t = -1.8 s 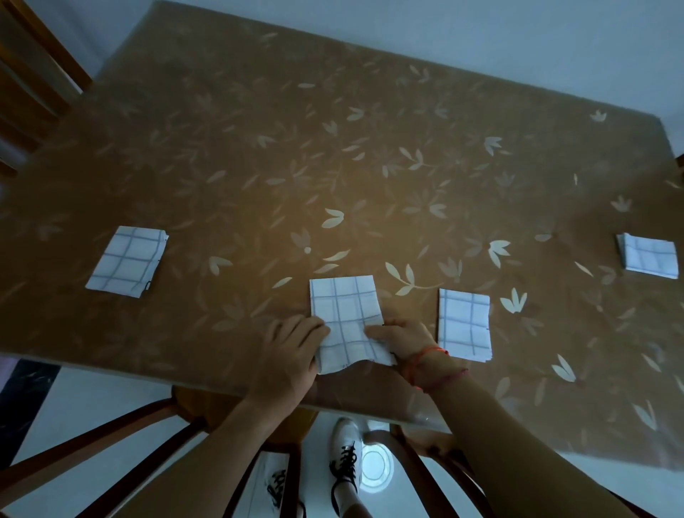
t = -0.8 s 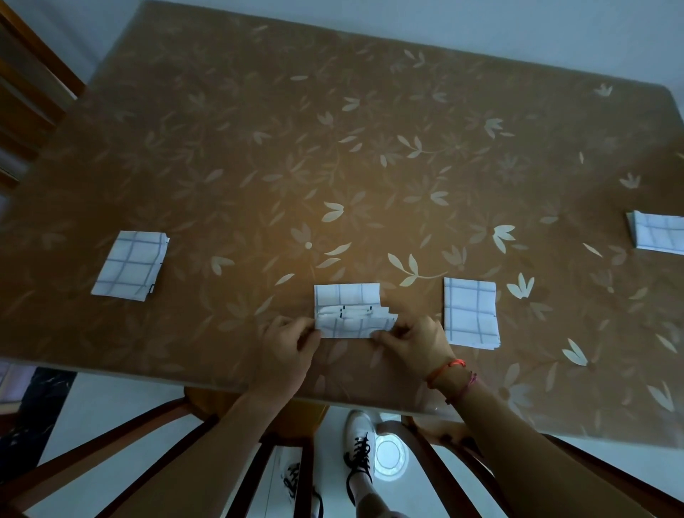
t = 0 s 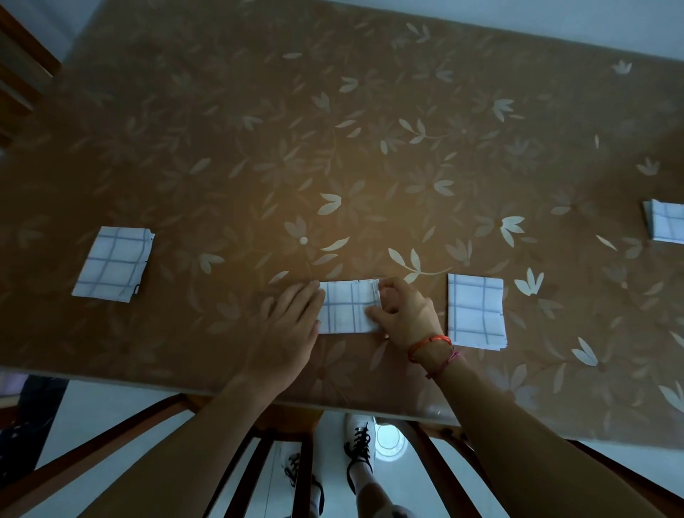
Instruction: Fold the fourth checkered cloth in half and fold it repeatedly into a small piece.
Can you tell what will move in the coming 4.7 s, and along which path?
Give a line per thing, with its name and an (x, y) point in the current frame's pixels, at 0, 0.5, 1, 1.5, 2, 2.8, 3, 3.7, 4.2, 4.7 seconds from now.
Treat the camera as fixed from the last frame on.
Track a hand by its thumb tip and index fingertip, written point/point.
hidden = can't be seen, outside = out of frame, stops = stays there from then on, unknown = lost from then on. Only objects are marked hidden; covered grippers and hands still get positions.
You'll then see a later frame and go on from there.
white checkered cloth: (349, 307) (338, 307) (352, 298) (343, 307) (342, 307) (338, 329) (325, 327) (129, 384) outside hidden
left hand: (312, 318)/(315, 294) (312, 319)/(313, 291) (315, 324)/(314, 292) (313, 322)/(316, 292) (315, 316)/(324, 281) (326, 306)/(320, 276) (297, 315)/(282, 285) (102, 424)/(85, 397) outside unknown
right hand: (369, 306)/(378, 284) (344, 302)/(349, 280) (325, 320)/(333, 285) (363, 320)/(373, 285) (362, 318)/(368, 277) (418, 333)/(409, 301) (358, 302)/(386, 330) (177, 354)/(172, 354) outside unknown

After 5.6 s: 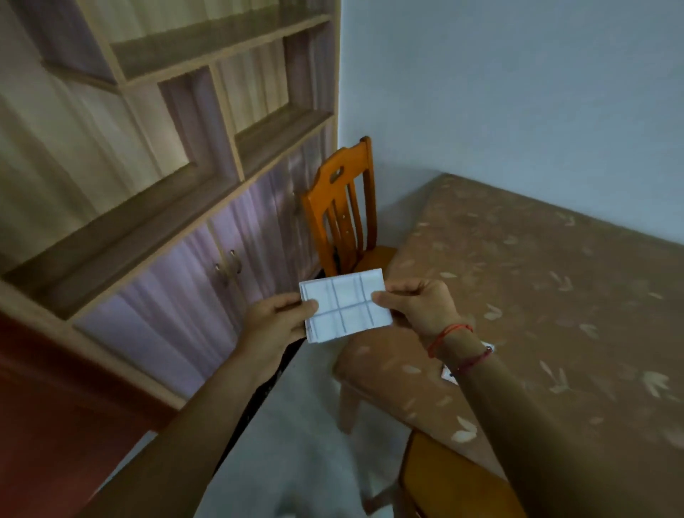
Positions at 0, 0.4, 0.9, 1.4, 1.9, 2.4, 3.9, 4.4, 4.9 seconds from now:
white checkered cloth: (344, 305) (388, 259) (423, 256) (463, 245) (474, 237) (475, 235) (476, 233) (472, 234) (477, 231)
left hand: (315, 304)/(318, 298) (361, 253)/(361, 249) (402, 244)/(402, 242) (443, 234)/(443, 231) (457, 226)/(457, 226) (462, 224)/(460, 226) (467, 228)/(473, 221) (467, 225)/(471, 215) (462, 219)/(465, 217)
right hand: (375, 295)/(377, 293) (408, 260)/(413, 262) (449, 261)/(451, 265) (486, 252)/(490, 254) (495, 238)/(497, 241) (495, 238)/(493, 240) (471, 230)/(477, 223) (480, 235)/(492, 226) (501, 239)/(493, 235)

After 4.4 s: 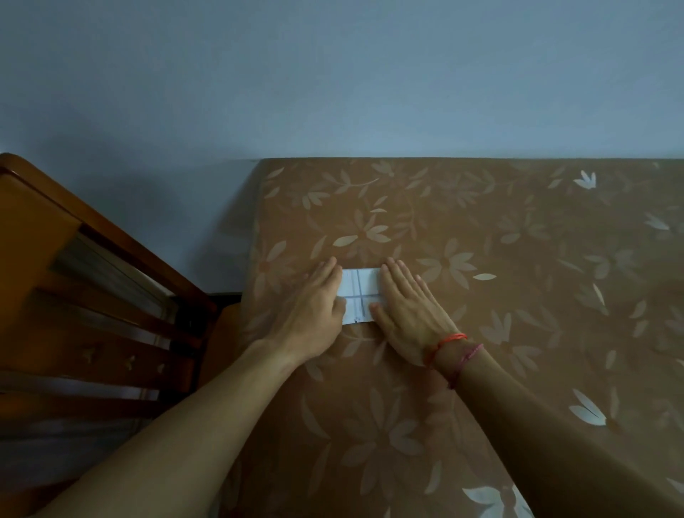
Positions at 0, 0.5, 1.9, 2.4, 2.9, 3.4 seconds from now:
white checkered cloth: (358, 295) (366, 292) (359, 270) (360, 270) (367, 270) (368, 270)
left hand: (341, 288)/(339, 256) (326, 288)/(330, 281) (349, 271)/(354, 241) (330, 270)/(336, 239) (311, 269)/(315, 263) (318, 272)/(321, 265)
right hand: (373, 299)/(385, 261) (415, 294)/(396, 284) unknown

